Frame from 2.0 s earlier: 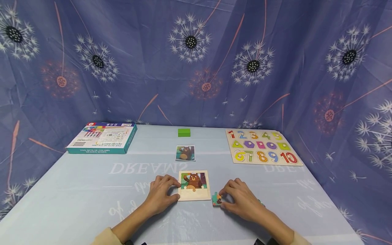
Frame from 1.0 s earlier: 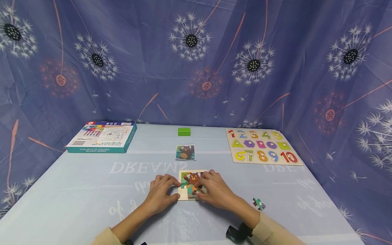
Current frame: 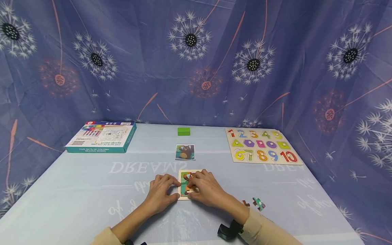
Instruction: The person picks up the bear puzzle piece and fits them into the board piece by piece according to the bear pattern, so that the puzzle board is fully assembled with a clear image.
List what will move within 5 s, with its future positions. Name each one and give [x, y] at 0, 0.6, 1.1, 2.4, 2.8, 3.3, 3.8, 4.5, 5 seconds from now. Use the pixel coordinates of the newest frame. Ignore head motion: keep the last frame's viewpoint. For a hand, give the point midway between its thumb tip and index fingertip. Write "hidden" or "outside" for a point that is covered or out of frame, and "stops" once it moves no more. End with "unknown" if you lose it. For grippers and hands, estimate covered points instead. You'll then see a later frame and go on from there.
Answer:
right hand: [188, 195] [188, 196] [188, 195] [188, 196] [188, 196] [188, 196] [195, 194] [218, 195] [233, 203]

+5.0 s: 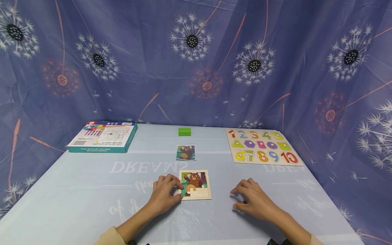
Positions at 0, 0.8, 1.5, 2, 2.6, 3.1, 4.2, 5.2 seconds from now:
orange and brown bear belly puzzle piece: hidden [242, 206] [242, 205] [231, 198] [212, 190] [200, 189] [194, 191] [195, 192]
right hand: [233, 203] [244, 209] [246, 208] [235, 201] [215, 194] [204, 193] [196, 194] [196, 194]

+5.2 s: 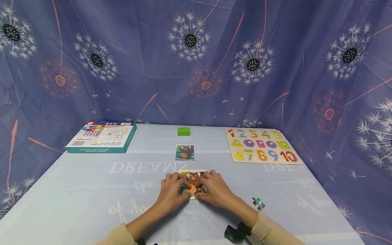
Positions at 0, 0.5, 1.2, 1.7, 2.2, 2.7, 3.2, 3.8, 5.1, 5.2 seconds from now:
right hand: [196, 194] [196, 194] [196, 195] [197, 195] [205, 194] [225, 195] [243, 198] [254, 203] [262, 203] [261, 203]

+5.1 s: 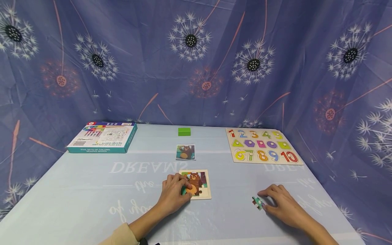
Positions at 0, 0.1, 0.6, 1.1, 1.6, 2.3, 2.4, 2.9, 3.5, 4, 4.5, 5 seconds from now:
teal puzzle piece with white flower: [258, 202] [258, 202] [256, 201] [249, 199] [235, 193] [215, 185] [213, 185] [206, 189] stops
left hand: [191, 194] [191, 194] [191, 195] [191, 195] [191, 195] [191, 195] [191, 195] [190, 194] [191, 194] [191, 194] [197, 193] [201, 194]
right hand: [263, 203] [262, 203] [259, 205] [252, 203] [237, 197] [218, 189] [215, 189] [208, 192] stops

